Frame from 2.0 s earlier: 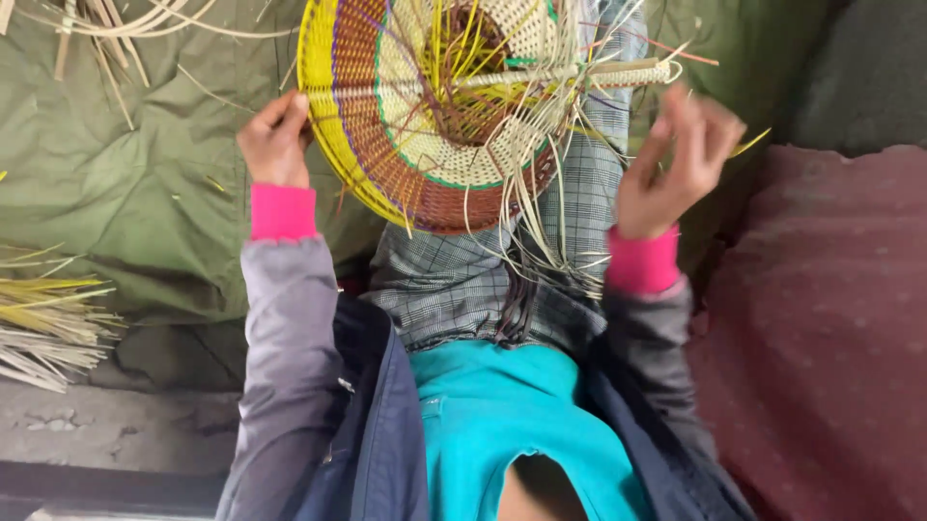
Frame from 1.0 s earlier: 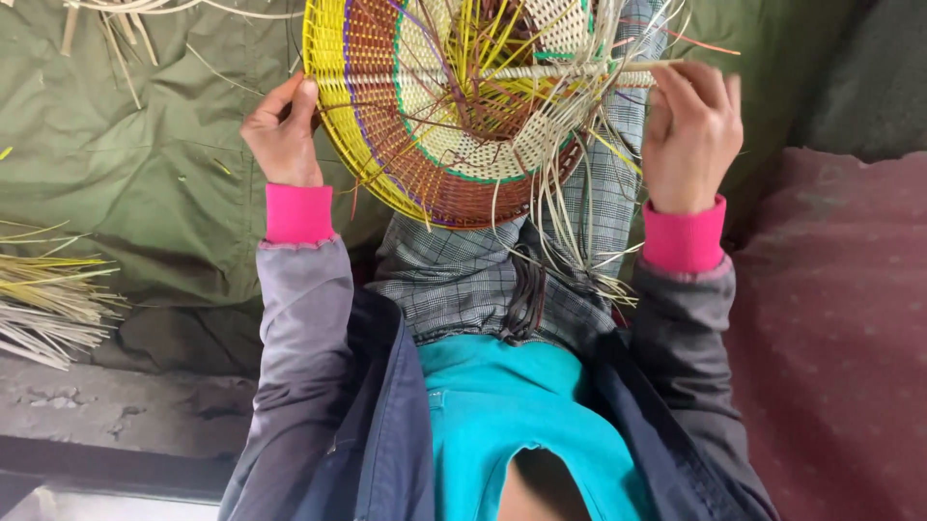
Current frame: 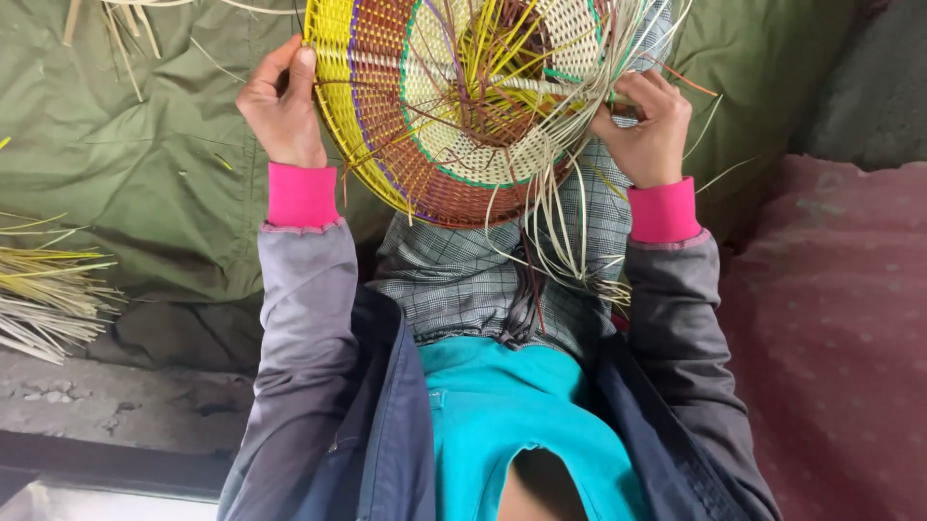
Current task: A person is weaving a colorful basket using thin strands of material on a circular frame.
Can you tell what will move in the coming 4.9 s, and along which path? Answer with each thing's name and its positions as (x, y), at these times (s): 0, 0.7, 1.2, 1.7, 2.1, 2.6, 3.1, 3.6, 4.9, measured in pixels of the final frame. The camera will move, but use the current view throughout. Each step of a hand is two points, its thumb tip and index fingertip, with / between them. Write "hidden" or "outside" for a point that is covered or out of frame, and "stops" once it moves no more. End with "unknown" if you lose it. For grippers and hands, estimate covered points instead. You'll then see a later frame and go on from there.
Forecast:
unfinished brown, cream and yellow woven fan with loose strands: (475, 80) (476, 75) (485, 78) (477, 88) (464, 95) (473, 86) (470, 65) (464, 81) (439, 88)
left hand: (308, 57)/(298, 38) (305, 59)/(298, 45) (313, 65)/(311, 56) (299, 62)/(300, 54) (297, 62)/(299, 58) (306, 60)/(300, 49) (303, 63)/(289, 38) (297, 81)/(291, 63) (326, 88)/(324, 73)
right hand: (599, 109)/(607, 88) (598, 101)/(601, 78) (621, 91)/(612, 85) (617, 98)/(607, 99) (618, 96)/(611, 95) (623, 89)/(617, 94) (623, 91)/(611, 86) (607, 109)/(603, 102) (554, 89)/(558, 62)

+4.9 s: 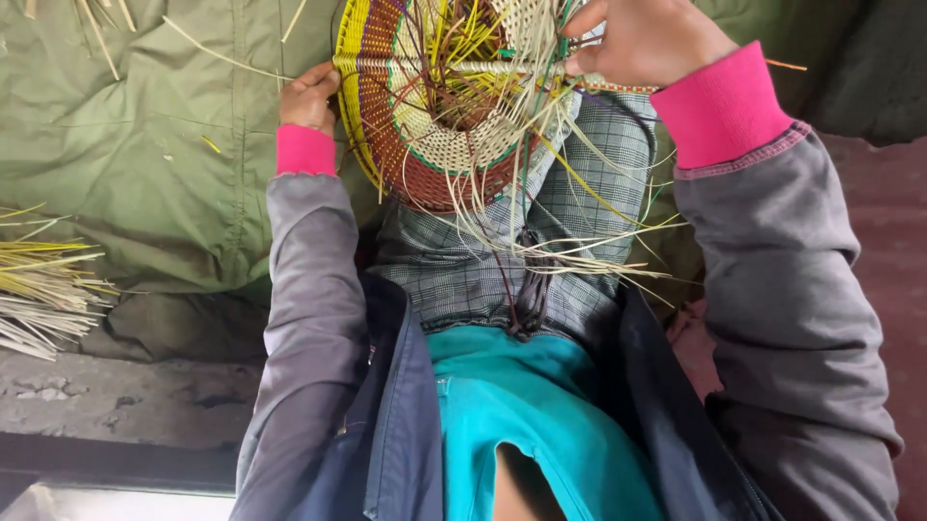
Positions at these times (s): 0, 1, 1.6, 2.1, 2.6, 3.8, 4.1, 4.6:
unfinished brown, cream and yellow woven fan with loose strands: (452, 72) (444, 54) (477, 12) (506, 42) (529, 64) (500, 65) (496, 60) (473, 46)
left hand: (335, 78)/(332, 62) (250, 26)/outside (248, 19)/(269, 16) (61, 37)/(80, 6) (245, 17)/outside (538, 101)/(527, 104) (536, 97)/(525, 94) (528, 83)/(521, 107)
right hand: (575, 68)/(578, 39) (590, 83)/(586, 74) (636, 75)/(640, 68) unknown

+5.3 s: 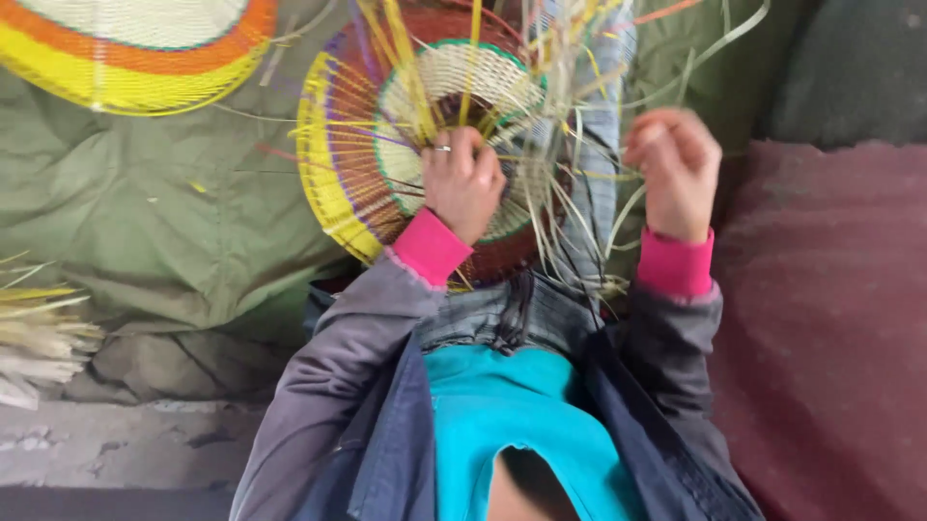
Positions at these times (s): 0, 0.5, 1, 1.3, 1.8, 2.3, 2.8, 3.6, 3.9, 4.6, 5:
unfinished brown, cream and yellow woven fan with loose strands: (446, 137) (451, 143) (457, 142) (345, 103) (443, 129) (443, 129) (514, 119) (494, 128) (484, 132) (497, 129) (498, 116)
left hand: (490, 159)/(487, 161) (501, 156)/(496, 165) (504, 179)/(491, 162) (427, 134)/(419, 131) (489, 139)/(484, 142) (485, 138)/(483, 136) (561, 138)/(559, 137) (502, 161)/(504, 150) (536, 153)/(560, 126) (561, 199)/(542, 201) (476, 98)/(480, 128)
right hand: (649, 135)/(647, 124) (531, 124)/(600, 95) (570, 48)/(576, 5) (666, 114)/(684, 66) (537, 206)/(601, 120) (608, 298)/(615, 270) (593, 173)/(594, 155) (614, 137)/(609, 128) (606, 142)/(599, 126) (622, 143)/(621, 128) (629, 146)/(629, 128)

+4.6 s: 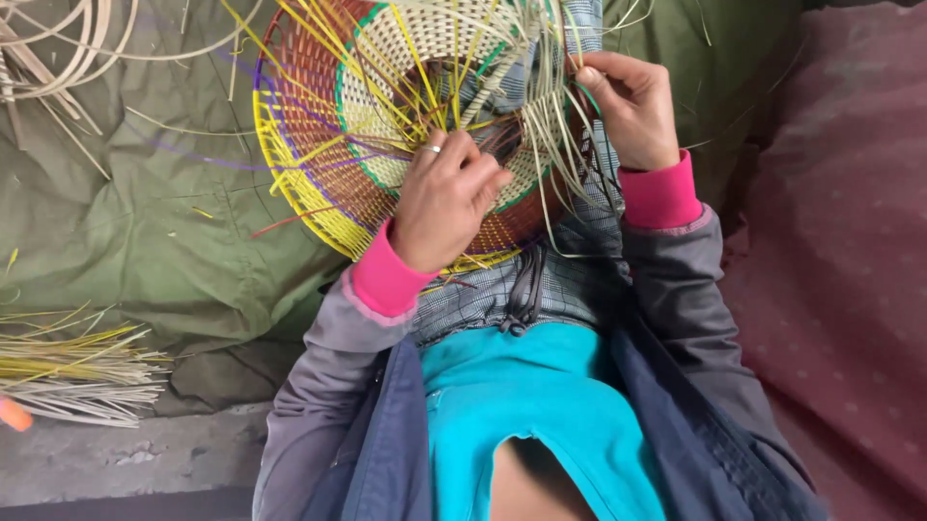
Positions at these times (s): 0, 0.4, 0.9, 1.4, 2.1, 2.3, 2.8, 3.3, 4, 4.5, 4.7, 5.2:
unfinished brown, cream and yellow woven fan with loose strands: (423, 113) (413, 101) (411, 124) (408, 131) (411, 118) (419, 120) (412, 129) (408, 113) (381, 146) (312, 176) (342, 170) (376, 152)
left hand: (506, 175)/(488, 182) (376, 95)/(395, 124) (506, 203)/(475, 178) (472, 148)/(468, 142) (337, 80)/(338, 72) (374, 170)/(358, 170) (477, 156)/(464, 163) (347, 74)/(346, 65) (425, 116)/(419, 124) (386, 288)/(382, 289) (435, 129)/(438, 117) (464, 131)/(458, 136)
right hand: (578, 79)/(573, 61) (583, 83)/(578, 61) (571, 78)/(566, 58) (565, 82)/(561, 63) (573, 80)/(569, 59) (581, 74)/(575, 55) (566, 79)/(562, 63) (564, 83)/(559, 64) (561, 88)/(560, 89) (571, 53)/(569, 45) (556, 100)/(543, 96) (543, 115)/(538, 78)

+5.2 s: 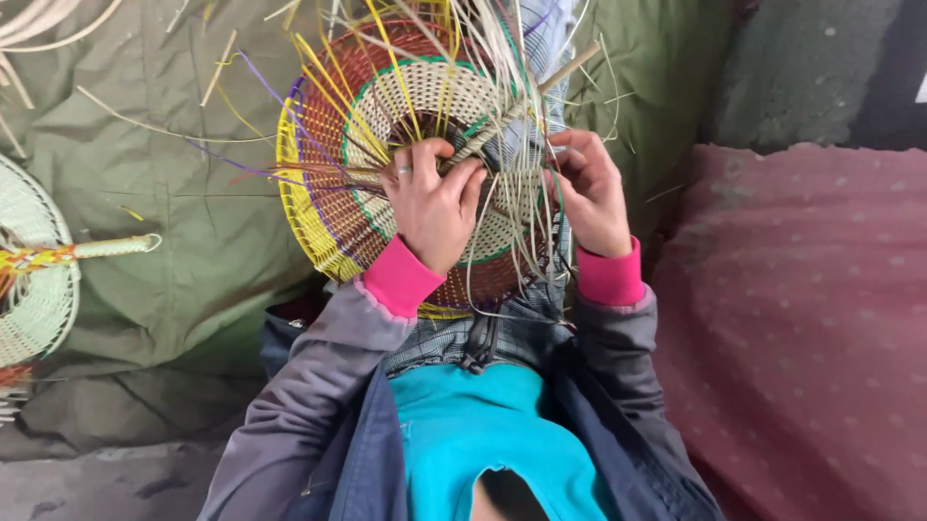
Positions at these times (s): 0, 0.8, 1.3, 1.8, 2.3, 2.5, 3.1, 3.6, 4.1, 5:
left hand: (484, 168)/(475, 171) (480, 168)/(463, 180) (473, 170)/(462, 171) (480, 166)/(462, 179) (474, 164)/(494, 151) (516, 157)/(537, 156) (527, 164)/(533, 165) (518, 155)/(544, 145) (519, 164)/(537, 154) (531, 153)/(516, 163)
right hand: (546, 172)/(552, 142) (543, 169)/(542, 153) (738, 99)/(745, 82) (539, 183)/(529, 187) (559, 147)/(559, 133) (550, 147)/(556, 128) (555, 126)/(555, 127) (563, 141)/(563, 136) (552, 150)/(550, 150) (534, 178)/(542, 149)

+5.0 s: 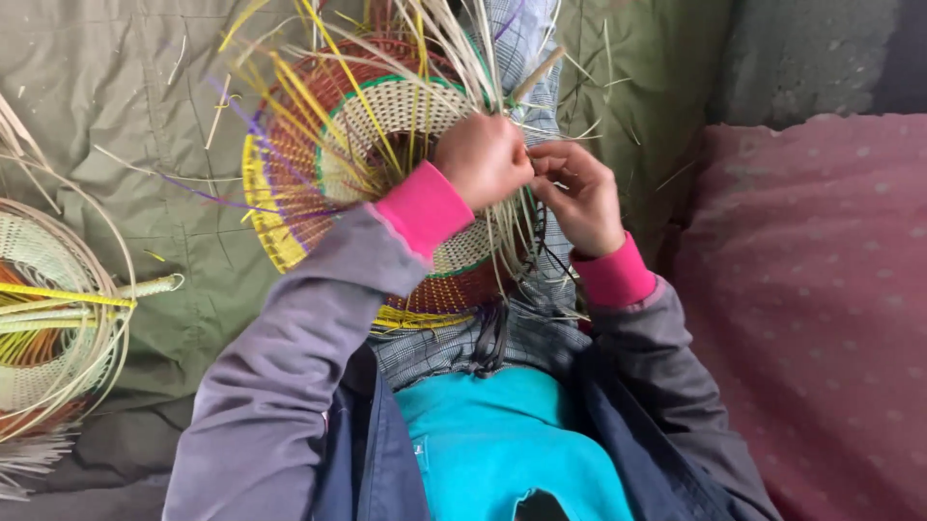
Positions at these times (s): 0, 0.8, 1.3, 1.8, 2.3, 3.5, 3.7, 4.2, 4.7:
unfinished brown, cream and yellow woven fan with loose strands: (397, 177) (391, 189) (402, 175) (398, 179) (387, 159) (394, 167) (386, 171) (385, 180) (396, 178)
left hand: (522, 158)/(509, 170) (706, 114)/(693, 140) (515, 152)/(527, 154) (504, 148)/(496, 159) (540, 110)/(535, 127) (504, 138)/(514, 128) (505, 144)/(511, 146) (516, 152)/(504, 153) (472, 257)/(473, 261)
right hand: (527, 183)/(532, 154) (536, 182)/(536, 173) (527, 175)/(527, 140) (525, 171)/(523, 136) (536, 161)/(538, 135) (529, 166)/(516, 123) (528, 171)/(512, 135) (531, 181)/(516, 140) (546, 186)/(547, 142)

